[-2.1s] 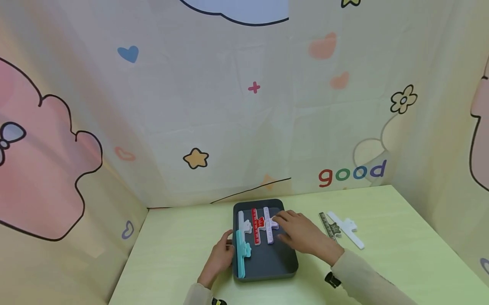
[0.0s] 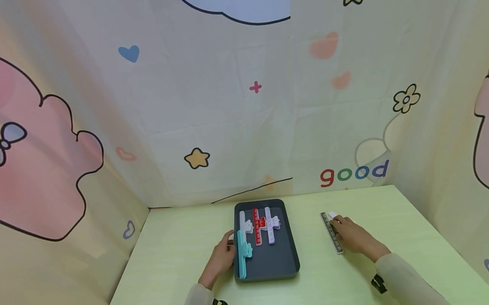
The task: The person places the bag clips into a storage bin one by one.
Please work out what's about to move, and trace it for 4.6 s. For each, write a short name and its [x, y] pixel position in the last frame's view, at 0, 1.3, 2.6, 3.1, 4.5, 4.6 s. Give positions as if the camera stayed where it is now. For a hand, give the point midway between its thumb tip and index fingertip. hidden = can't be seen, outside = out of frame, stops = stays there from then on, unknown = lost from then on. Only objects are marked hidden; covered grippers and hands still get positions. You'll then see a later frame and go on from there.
translucent gray bag clip: [332, 232] [328, 230] [295, 221] [278, 224] [259, 245] [259, 247]
right hand: [329, 224] [326, 220] [296, 214] [280, 216] [262, 233] [262, 234]

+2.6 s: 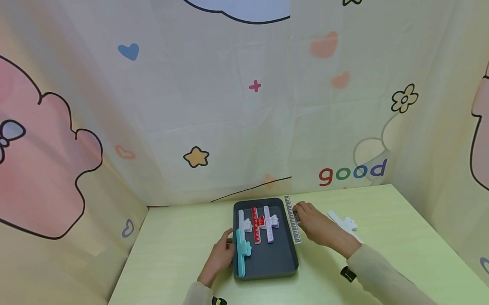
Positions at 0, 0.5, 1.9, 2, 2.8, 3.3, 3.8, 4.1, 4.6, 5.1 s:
translucent gray bag clip: [293, 219] [277, 223] [258, 244] [258, 245] [253, 249] stops
right hand: [295, 212] [279, 215] [261, 231] [261, 233] [259, 234] [268, 226] [288, 218] [303, 214] [325, 211] [342, 215]

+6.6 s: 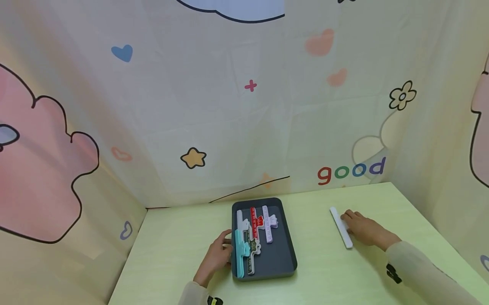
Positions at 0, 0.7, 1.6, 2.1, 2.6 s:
large white bag clip: [342, 228] [331, 220] [302, 219] [287, 225] [275, 234]
right hand: [339, 220] [330, 212] [305, 213] [291, 219] [279, 226]

